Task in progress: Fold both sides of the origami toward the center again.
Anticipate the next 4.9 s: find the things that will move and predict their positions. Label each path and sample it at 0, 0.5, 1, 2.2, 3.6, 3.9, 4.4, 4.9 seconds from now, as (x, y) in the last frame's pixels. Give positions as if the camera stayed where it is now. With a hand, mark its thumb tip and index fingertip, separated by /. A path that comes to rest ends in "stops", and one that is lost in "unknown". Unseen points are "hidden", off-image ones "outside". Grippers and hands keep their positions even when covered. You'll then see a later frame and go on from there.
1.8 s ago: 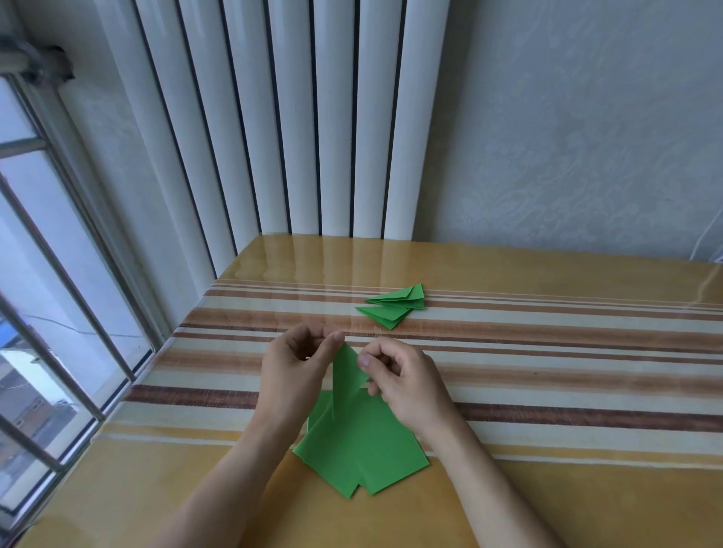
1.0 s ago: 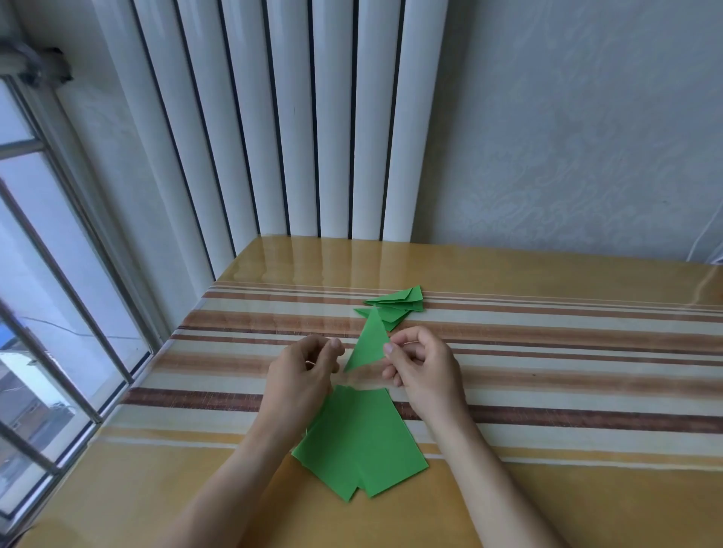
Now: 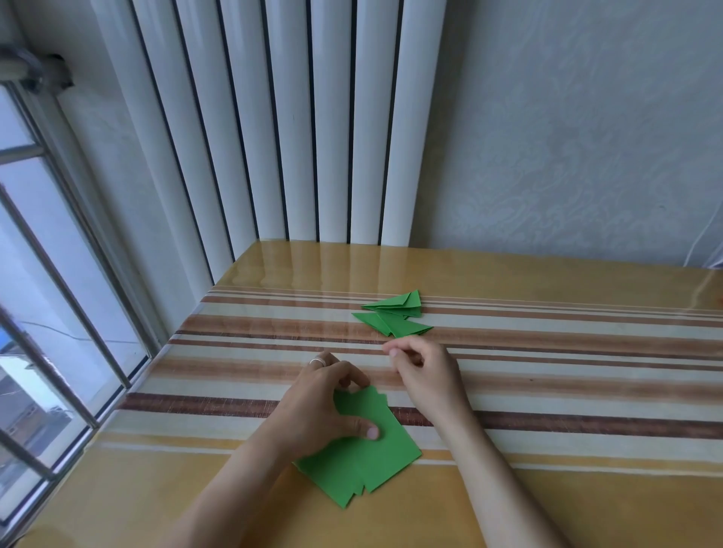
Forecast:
green origami paper sheet: (378, 438) (375, 435) (362, 382) (351, 342) (368, 340) (366, 364) (374, 370) (377, 380)
left hand: (384, 434)/(368, 381) (379, 424)/(355, 383) (332, 351)/(339, 363) (327, 325)/(339, 336) (336, 346)/(336, 356) (340, 346)/(338, 360) (347, 354)/(346, 355) (348, 358)/(351, 358)
right hand: (395, 349)/(383, 346) (358, 380)/(367, 384) (382, 343)/(380, 357) (367, 347)/(365, 339) (371, 354)/(371, 365) (367, 348)/(373, 354) (363, 355)/(376, 344) (363, 358)/(366, 356)

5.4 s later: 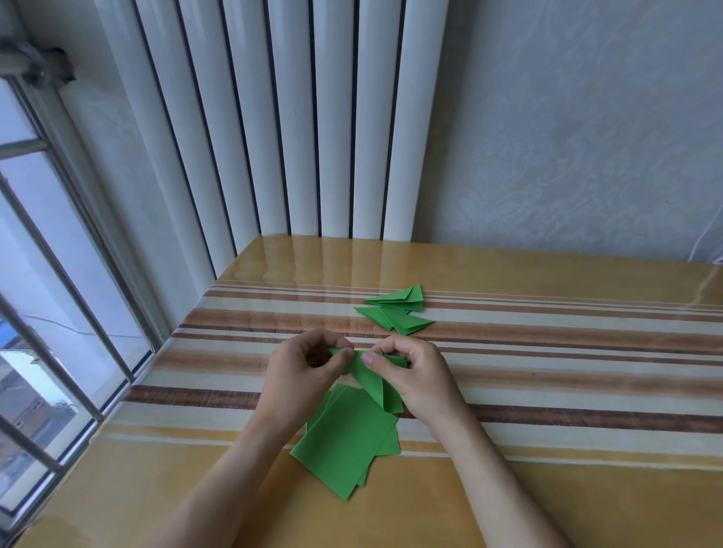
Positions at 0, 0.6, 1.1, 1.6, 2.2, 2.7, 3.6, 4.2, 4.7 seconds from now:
green origami paper sheet: (380, 376) (384, 366) (380, 362) stops
left hand: (348, 351)/(350, 353) (344, 346)/(347, 342) (342, 341)/(345, 348) (339, 336)/(346, 342) (338, 336)/(345, 339) (334, 332)/(339, 335) (341, 339)/(345, 347) (336, 335)/(342, 334) (343, 344)/(347, 345)
right hand: (363, 352)/(366, 358) (372, 345)/(372, 351) stops

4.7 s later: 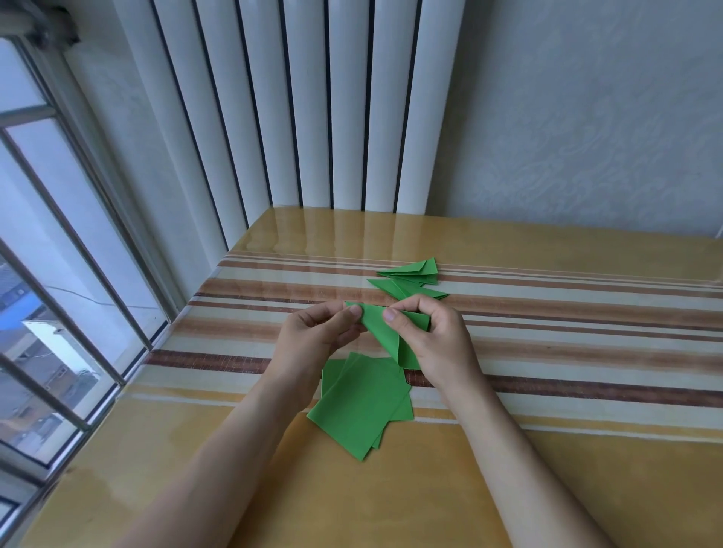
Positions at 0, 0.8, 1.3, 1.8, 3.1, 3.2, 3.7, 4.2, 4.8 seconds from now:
green origami paper sheet: (393, 332) (393, 332) (388, 335) (388, 335) (386, 319) (383, 322) (374, 330) (385, 338) (381, 313)
left hand: (358, 313)/(362, 314) (351, 302)/(356, 307) (365, 316)/(362, 328) (351, 306)/(356, 311) (373, 331)/(374, 338) (375, 327)/(374, 335) (366, 318)/(368, 326) (369, 336)/(365, 328) (379, 341)/(381, 341)
right hand: (388, 311)/(389, 318) (387, 311)/(386, 317) (384, 313)/(382, 319) (385, 311)/(383, 317) (398, 307)/(397, 317) (395, 310)/(393, 318) (386, 316)/(385, 323) (387, 316)/(391, 308) (392, 317)/(411, 291)

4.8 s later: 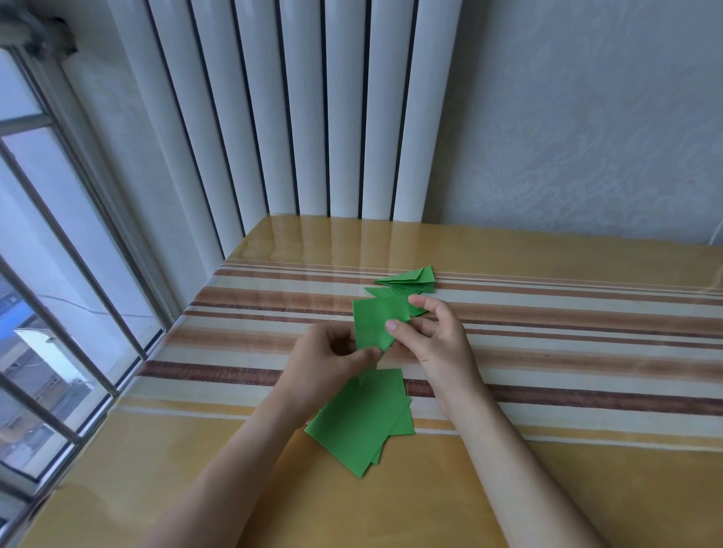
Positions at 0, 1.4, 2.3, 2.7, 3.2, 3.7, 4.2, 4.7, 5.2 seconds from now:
green origami paper sheet: (378, 322) (373, 330) (369, 325) (362, 334) (367, 334) (371, 338) (382, 349) (371, 335) (372, 336)
left hand: (376, 350)/(378, 351) (355, 327)/(361, 337) (347, 320)/(356, 327) (345, 320)/(360, 314) (363, 329)/(359, 327) (369, 331)/(361, 318) (368, 336)/(373, 327) (353, 323)/(358, 318) (359, 324)/(362, 322)
right hand: (389, 326)/(408, 300) (389, 335)/(385, 324) (384, 333)/(383, 308) (387, 333)/(371, 318) (397, 336)/(370, 323) (379, 331)/(375, 331) (376, 332)/(374, 338) (375, 336)/(370, 348) (371, 336)/(373, 351)

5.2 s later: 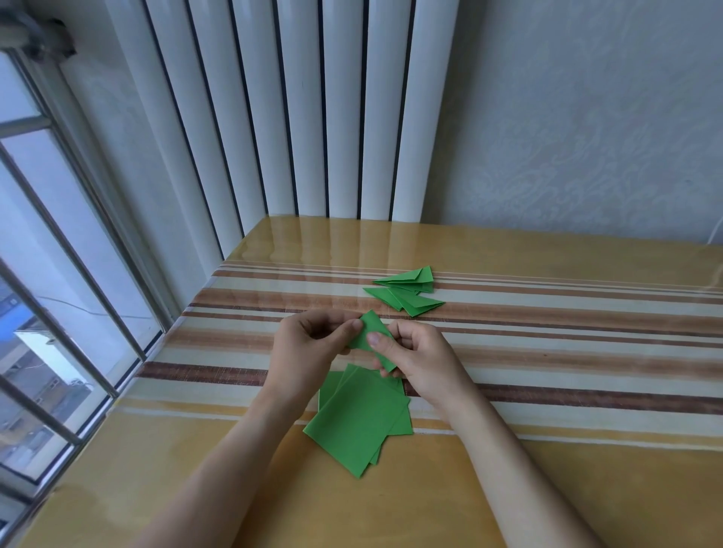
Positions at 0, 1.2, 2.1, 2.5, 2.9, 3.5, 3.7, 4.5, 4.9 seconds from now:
green origami paper sheet: (371, 337) (373, 344) (356, 329) (355, 330) (367, 324) (370, 339) (365, 341) (356, 327) (349, 323)
left hand: (357, 324)/(360, 322) (355, 330)/(360, 334) (339, 315)/(344, 320) (359, 329)/(359, 334) (360, 332)/(359, 331) (359, 358)/(370, 344) (354, 347)/(366, 313) (363, 333)/(367, 336) (359, 331)/(365, 339)
right hand: (369, 336)/(371, 351) (376, 322)/(385, 354) (372, 333)/(372, 352) (368, 333)/(368, 345) (388, 324)/(389, 315) (388, 330)/(392, 317) (388, 333)/(390, 324) (382, 324)/(375, 329) (369, 338)/(372, 342)

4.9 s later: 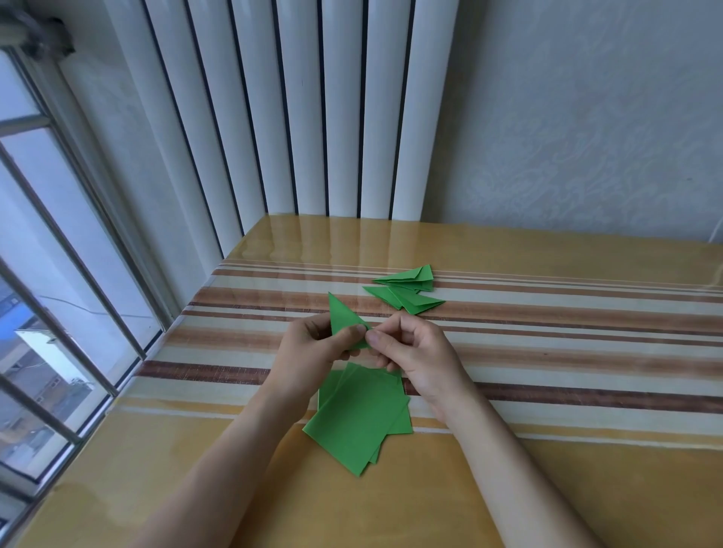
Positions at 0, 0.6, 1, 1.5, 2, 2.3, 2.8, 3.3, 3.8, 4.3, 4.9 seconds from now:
green origami paper sheet: (349, 322) (342, 328) (347, 325) (361, 324) (368, 330) (366, 337) (374, 326) (380, 331) (371, 328) stops
left hand: (359, 330)/(365, 338) (359, 319)/(355, 337) (350, 319)/(349, 321) (351, 339)/(356, 336) (338, 325)/(359, 347) (364, 342)/(341, 328) (378, 342)/(358, 324) (368, 353)/(362, 337) (366, 339)/(364, 338) (369, 346)/(378, 338) (346, 336)/(371, 328)
right hand: (368, 337)/(372, 341) (374, 334)/(371, 343) (368, 340)/(371, 321) (388, 326)/(384, 327) (389, 331)/(388, 328) (390, 333)/(385, 327) (395, 322)/(396, 319) (399, 320)/(399, 317) (390, 327)/(385, 323) (389, 324)/(387, 317) (385, 335)/(386, 320)

